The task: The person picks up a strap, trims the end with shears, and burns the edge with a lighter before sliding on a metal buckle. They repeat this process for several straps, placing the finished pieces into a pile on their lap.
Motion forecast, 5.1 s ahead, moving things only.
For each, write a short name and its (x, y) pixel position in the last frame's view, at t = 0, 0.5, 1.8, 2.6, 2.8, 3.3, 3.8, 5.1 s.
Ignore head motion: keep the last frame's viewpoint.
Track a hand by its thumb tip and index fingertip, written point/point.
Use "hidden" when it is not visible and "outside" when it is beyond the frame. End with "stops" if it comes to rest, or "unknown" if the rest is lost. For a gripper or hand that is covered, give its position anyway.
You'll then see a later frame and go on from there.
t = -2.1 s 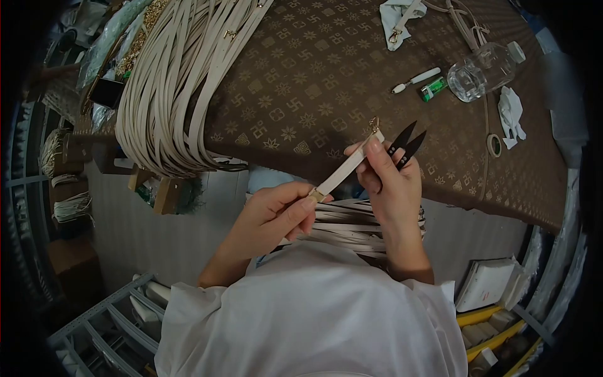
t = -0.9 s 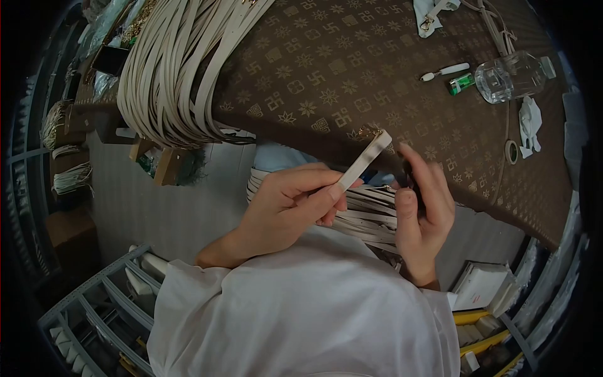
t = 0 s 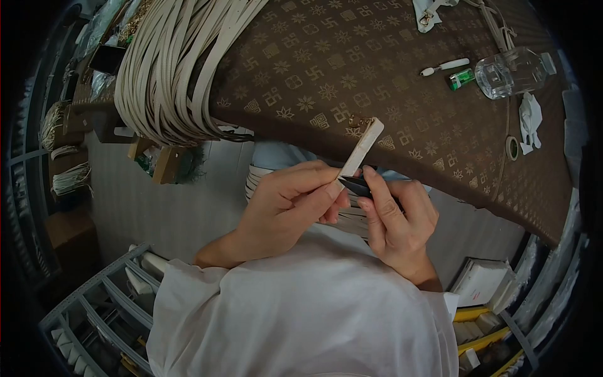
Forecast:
black thread shears: (361, 188) (362, 187) (372, 184) (402, 182) (412, 169) (404, 174) (397, 178) (375, 209)
beige strap with gold clasp: (357, 156) (359, 155) (367, 163) (371, 170) (371, 178) (360, 182) (360, 179) (347, 210)
left hand: (330, 191)/(355, 180) (332, 187)/(354, 180) (340, 188)/(357, 177) (345, 188)/(362, 187) (353, 194)/(366, 196) (344, 182)/(356, 197) (346, 194)/(353, 189) (342, 218)/(346, 215)
right hand: (359, 200)/(369, 171) (361, 198)/(372, 171) (367, 198)/(384, 169) (395, 183)/(386, 160) (391, 165)/(367, 167) (379, 168)/(362, 173) (384, 175)/(372, 175) (378, 220)/(379, 192)

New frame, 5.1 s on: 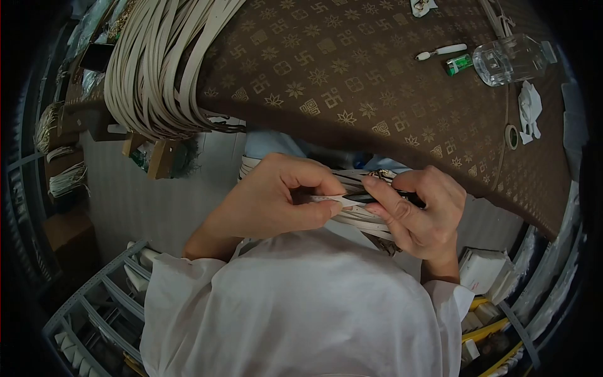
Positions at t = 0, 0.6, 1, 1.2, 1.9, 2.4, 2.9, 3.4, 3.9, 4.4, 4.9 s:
black thread shears: (369, 198) (389, 201) (428, 190) (438, 169) (405, 86) stops
green lighter: (459, 64) (459, 64) (459, 64) (459, 64) (462, 65) (353, 112) (343, 106) (382, 114) (428, 110) (456, 135) (453, 134)
beige strap with gold clasp: (339, 200) (365, 187) (363, 166) (359, 149) (301, 77) (317, 91) (318, 91) (331, 101) (357, 123) (370, 135) (374, 143)
left hand: (333, 208)/(338, 206) (343, 200)/(350, 201) (343, 193)/(354, 186) (335, 174)/(351, 163) (296, 107)/(315, 85) (311, 118)/(321, 94) (310, 117)/(320, 94) (310, 123)/(328, 110) (340, 150)/(344, 117) (335, 146)/(359, 152) (340, 156)/(364, 161)
right hand: (372, 210)/(373, 180) (362, 211)/(363, 198) (397, 171)/(395, 181) (421, 152)/(422, 148) (464, 78)/(460, 70) (363, 76)/(349, 127) (355, 83)/(340, 115) (353, 112)/(355, 110) (389, 101)/(377, 104) (406, 118)/(397, 109) (404, 118)/(394, 119)

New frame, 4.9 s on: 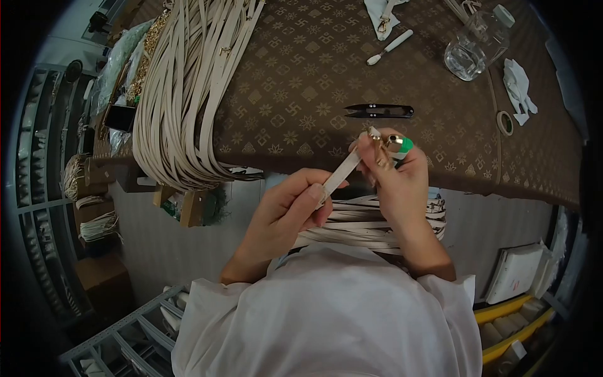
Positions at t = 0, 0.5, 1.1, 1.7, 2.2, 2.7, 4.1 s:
green lighter: (399, 145) (423, 147) (435, 151) (511, 254) (459, 115) (452, 81) (452, 81)
beige strap with gold clasp: (343, 171) (357, 177) (370, 178) (352, 232) hidden hidden hidden
beige strap with gold clasp: hidden hidden hidden hidden hidden (205, 110) (287, 164)
left hand: (317, 186)/(341, 186) (323, 196)/(347, 196) (336, 209)/(353, 201) (287, 232)/(291, 224) (281, 201)/(281, 188) (206, 122)/(201, 122) (267, 212)/(282, 209)
right hand: (361, 144)/(358, 146) (389, 138)/(379, 144) (410, 140)/(399, 148) (507, 241)/(505, 245) (463, 117)/(472, 97) (357, 143)/(356, 126) (308, 96)/(303, 113)

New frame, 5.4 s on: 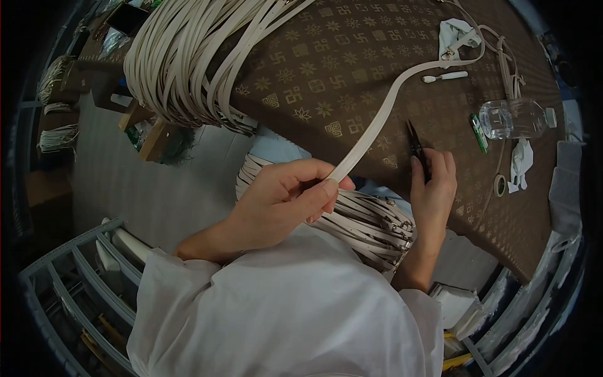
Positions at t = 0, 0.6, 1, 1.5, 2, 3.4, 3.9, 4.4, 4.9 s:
black thread shears: (417, 151) (374, 195) (369, 195) (390, 186) (436, 146) stops
beige strap with gold clasp: (359, 151) (361, 160) (363, 161) (363, 161) (360, 162) (336, 154) (361, 185) (384, 181) (390, 196)
left hand: (333, 187)/(347, 189) (340, 188)/(357, 188) (341, 193)/(354, 195) (342, 193)/(357, 190) (329, 196)/(339, 199) (313, 147)/(326, 153) (342, 153)/(347, 159) (337, 194)/(345, 184) (362, 206)/(364, 201)
right hand: (416, 162)/(425, 154) (370, 209)/(388, 178) (366, 209)/(381, 182) (387, 195)/(407, 171) (349, 176)/(347, 168) (312, 203)/(295, 196) (347, 190)/(331, 188) (395, 180)/(386, 176) (420, 187)/(392, 191)

